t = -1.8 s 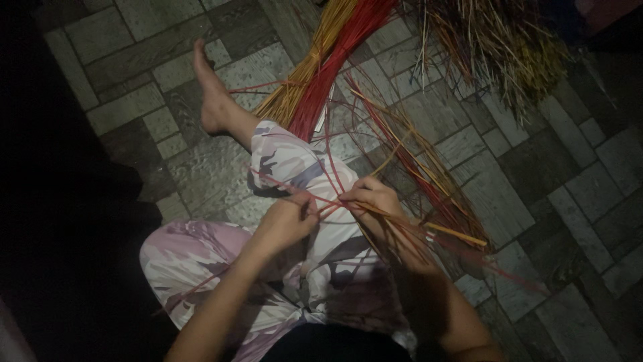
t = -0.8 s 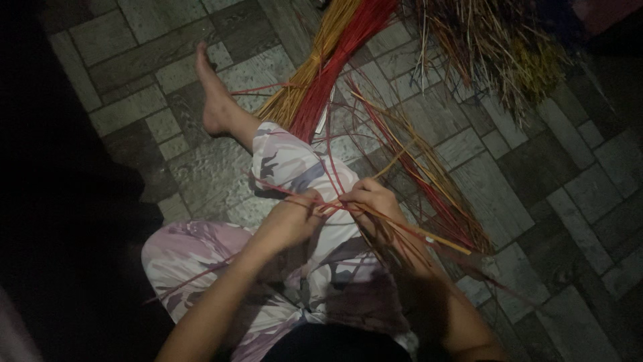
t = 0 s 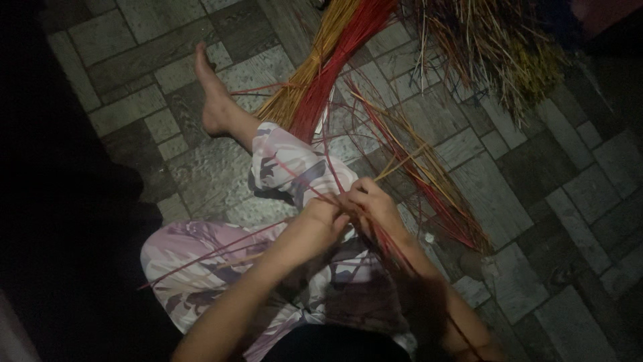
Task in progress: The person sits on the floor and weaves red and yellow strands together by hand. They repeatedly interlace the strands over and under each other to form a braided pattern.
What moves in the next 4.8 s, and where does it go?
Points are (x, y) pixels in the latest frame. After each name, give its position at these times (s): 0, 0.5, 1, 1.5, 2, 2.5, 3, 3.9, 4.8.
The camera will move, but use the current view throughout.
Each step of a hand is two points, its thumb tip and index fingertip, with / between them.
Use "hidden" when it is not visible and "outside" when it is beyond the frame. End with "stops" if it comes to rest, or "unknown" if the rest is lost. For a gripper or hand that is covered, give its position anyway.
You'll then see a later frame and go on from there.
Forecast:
red and yellow strand braid: (345, 203) (350, 203) (399, 139) (421, 88) (375, 183) (380, 212) (383, 211) (374, 237) (374, 232)
left hand: (349, 216)/(353, 206) (332, 194)/(338, 186) (398, 257)/(407, 243) (378, 179)/(373, 148) (382, 201)/(380, 172) (390, 223)/(396, 206) (381, 218)/(390, 202) (372, 240)/(381, 242) (367, 239)/(383, 237)
right hand: (351, 195)/(350, 198) (354, 205)/(353, 197) (394, 132)/(393, 127) (429, 95)/(422, 85) (386, 178)/(377, 176) (405, 193)/(400, 186) (396, 208)/(383, 193) (386, 212)/(384, 216) (399, 249)/(396, 242)

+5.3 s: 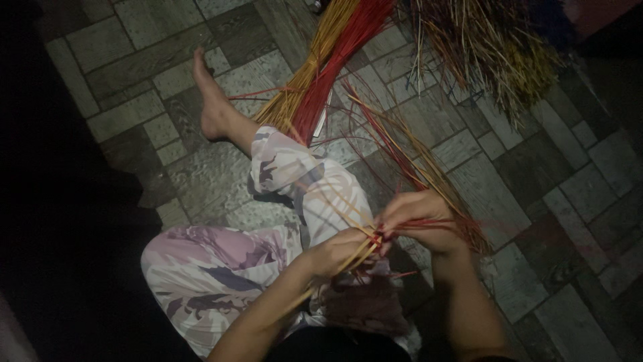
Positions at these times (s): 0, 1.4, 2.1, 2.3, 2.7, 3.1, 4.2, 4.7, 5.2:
red and yellow strand braid: (377, 238) (377, 221) (370, 218) (371, 214) (373, 218) (368, 219) (347, 189) (353, 217) (350, 231)
left hand: (367, 247)/(379, 257) (373, 231)/(387, 216) (365, 234)/(373, 229) (366, 225)/(375, 225) (361, 220)/(370, 220) (355, 219)/(366, 223) (330, 178)/(336, 171) (293, 176)/(302, 183) (298, 204)/(309, 215)
right hand: (390, 234)/(388, 229) (373, 242)/(358, 204) (368, 222)/(349, 183) (381, 199)/(376, 197) (448, 163)/(427, 197) (454, 183)/(430, 211) (356, 218)/(351, 176) (368, 223)/(362, 224) (359, 227)/(360, 228)

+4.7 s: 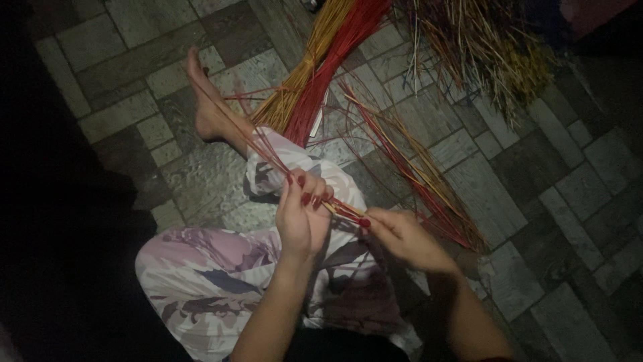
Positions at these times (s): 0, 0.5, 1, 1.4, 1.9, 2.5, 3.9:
red and yellow strand braid: (352, 216) (349, 231) (352, 240) (343, 242) (345, 245) (348, 239) (365, 211)
left hand: (292, 176)/(301, 183) (297, 204)/(309, 214) (265, 215)/(299, 229) (259, 211)/(290, 231) (263, 209)/(292, 229) (229, 196)/(258, 215) (366, 215)/(375, 204)
right hand: (367, 223)/(360, 224) (358, 227)/(359, 227) (356, 248)/(364, 243) (348, 258)/(353, 251) (352, 258)/(355, 251) (362, 241)/(358, 248) (376, 223)/(368, 230)

